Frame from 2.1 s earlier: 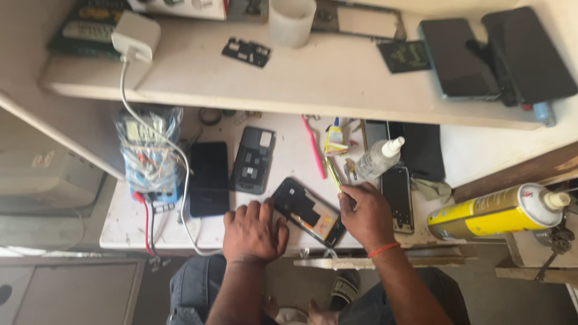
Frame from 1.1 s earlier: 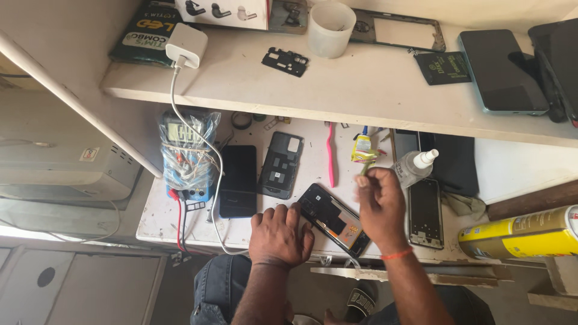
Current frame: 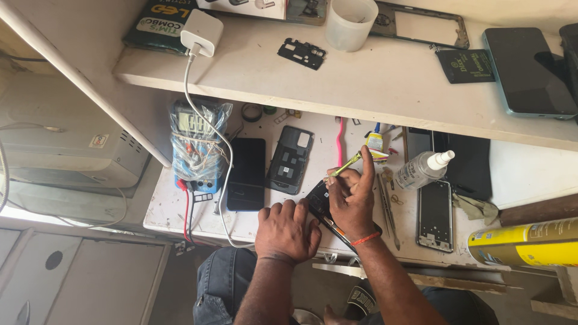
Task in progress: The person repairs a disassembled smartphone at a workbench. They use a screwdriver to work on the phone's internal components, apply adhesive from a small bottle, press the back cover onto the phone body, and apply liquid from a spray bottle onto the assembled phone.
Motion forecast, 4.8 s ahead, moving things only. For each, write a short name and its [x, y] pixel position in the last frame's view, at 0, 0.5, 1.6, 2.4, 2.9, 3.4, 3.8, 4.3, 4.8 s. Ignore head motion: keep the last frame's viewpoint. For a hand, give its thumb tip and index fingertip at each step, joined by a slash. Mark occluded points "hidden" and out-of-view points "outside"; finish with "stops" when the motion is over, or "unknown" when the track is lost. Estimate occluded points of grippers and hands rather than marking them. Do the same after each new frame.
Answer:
yellow-green precision screwdriver: [346, 166] [345, 167] [336, 171] [331, 168] [330, 174] [332, 176] [334, 176] stops
left hand: [314, 226]/[301, 201] [319, 228]/[305, 203] [316, 227]/[304, 203] [317, 227]/[306, 202] [319, 230]/[309, 206] [324, 232]/[314, 210] stops
right hand: [332, 180]/[364, 149] [334, 181]/[363, 149] [330, 182]/[351, 155] [325, 172]/[324, 150] [321, 177]/[323, 158] [331, 185]/[325, 172] [335, 183]/[331, 172] [339, 182]/[335, 165] [337, 184]/[333, 163]

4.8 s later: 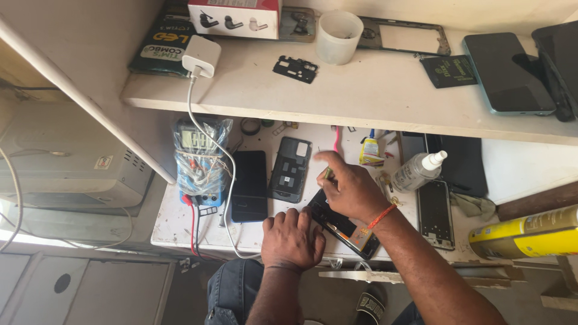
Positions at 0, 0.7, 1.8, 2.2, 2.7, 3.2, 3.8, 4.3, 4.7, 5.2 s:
yellow-green precision screwdriver: [326, 173] [298, 165] [321, 180] [328, 182] [333, 190] [333, 192] [372, 166] [358, 187] stops
left hand: [318, 233]/[305, 209] [315, 230]/[301, 202] [311, 227]/[296, 200] [309, 226]/[295, 200] [307, 225]/[290, 215] stops
right hand: [325, 181]/[320, 158] [301, 166]/[293, 161] [316, 184]/[316, 178] [331, 185]/[324, 181] [333, 195]/[329, 189] [335, 198]/[327, 190] [381, 157]/[362, 158] [360, 185]/[354, 183] [354, 183]/[349, 183] [356, 180]/[351, 182]

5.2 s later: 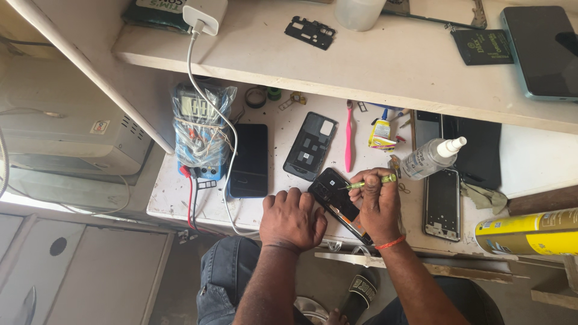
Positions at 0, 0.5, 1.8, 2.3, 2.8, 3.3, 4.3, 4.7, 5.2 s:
yellow-green precision screwdriver: [370, 181] [369, 182] [354, 172] [354, 171] [351, 173] [350, 173] [352, 176] [351, 174] [358, 176]
right hand: [370, 178]/[365, 178] [366, 177]/[361, 178] [338, 178]/[350, 160] [340, 182]/[355, 164] [333, 184]/[351, 157] [334, 184]/[350, 160] [335, 179]/[349, 155] [339, 174]/[347, 153] [338, 180]/[352, 160]

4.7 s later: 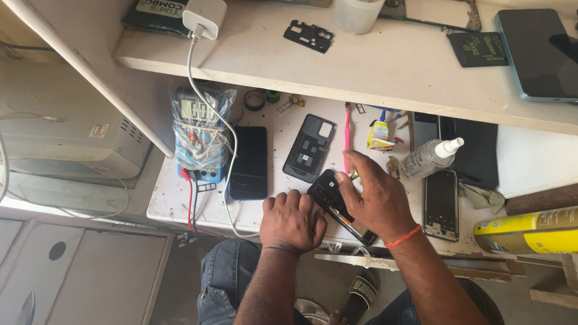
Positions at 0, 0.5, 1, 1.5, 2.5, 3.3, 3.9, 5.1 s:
yellow-green precision screwdriver: [353, 175] [359, 177] [363, 174] [311, 147] [304, 138] [326, 175] [328, 174] [332, 192]
right hand: [340, 175]/[348, 154] [340, 181]/[353, 161] [354, 170]/[364, 150] [310, 151]/[306, 139] [304, 141]/[304, 137] [320, 180]/[318, 178] [320, 181]/[315, 179] [330, 190]/[322, 180]

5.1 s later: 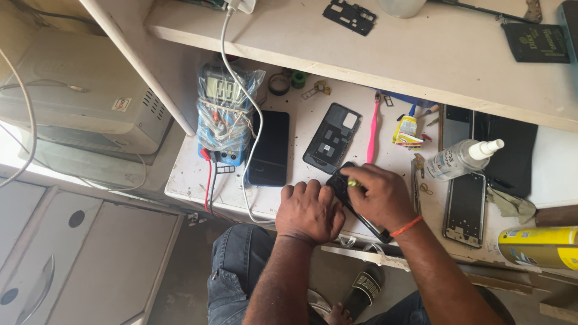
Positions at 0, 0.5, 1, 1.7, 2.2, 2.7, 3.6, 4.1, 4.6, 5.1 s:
yellow-green precision screwdriver: [354, 184] [382, 164] [375, 155] [367, 158] [365, 159] [360, 160] [346, 159] [346, 160] [344, 161] [357, 163]
left hand: [338, 208]/[326, 198] [338, 208]/[325, 199] [337, 207]/[324, 199] [337, 208]/[323, 199] [337, 208]/[324, 197] [336, 208]/[323, 198] [336, 209]/[329, 183] stops
right hand: [352, 182]/[344, 170] [374, 158]/[366, 149] [363, 155]/[380, 132] [356, 159]/[393, 132] [353, 161]/[387, 132] [348, 161]/[378, 131] [338, 158]/[351, 148] [338, 160]/[350, 144] [342, 160]/[342, 155] [355, 159]/[356, 143]

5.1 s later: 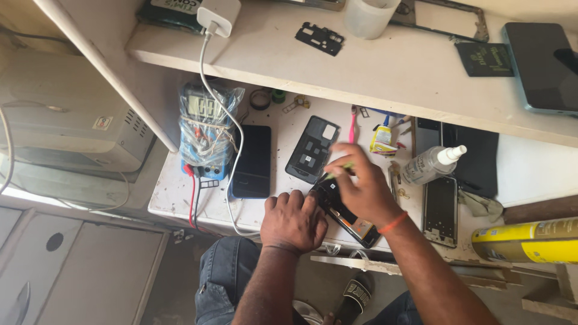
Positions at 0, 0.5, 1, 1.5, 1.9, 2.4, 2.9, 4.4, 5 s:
yellow-green precision screwdriver: [338, 172] [370, 213] [373, 209] [386, 197] [372, 217] [375, 219] [397, 211] [358, 224] [355, 212]
opened black smartphone body: [346, 210] [346, 209] [346, 211] [356, 194] [360, 193] [360, 191] [369, 183] [334, 222] [332, 204]
left hand: [322, 217]/[313, 194] [324, 217]/[311, 192] [324, 216]/[310, 191] [322, 217]/[309, 192] [320, 217]/[308, 194] [321, 217]/[309, 195] [321, 218]/[308, 197] [314, 220]/[303, 182] [314, 221]/[305, 189]
right hand: [335, 167]/[336, 152] [355, 217]/[368, 202] [354, 219]/[368, 203] [367, 205]/[366, 195] [370, 211]/[364, 198] [371, 208]/[364, 200] [381, 200]/[384, 191] [345, 230]/[347, 213] [338, 215]/[351, 197]

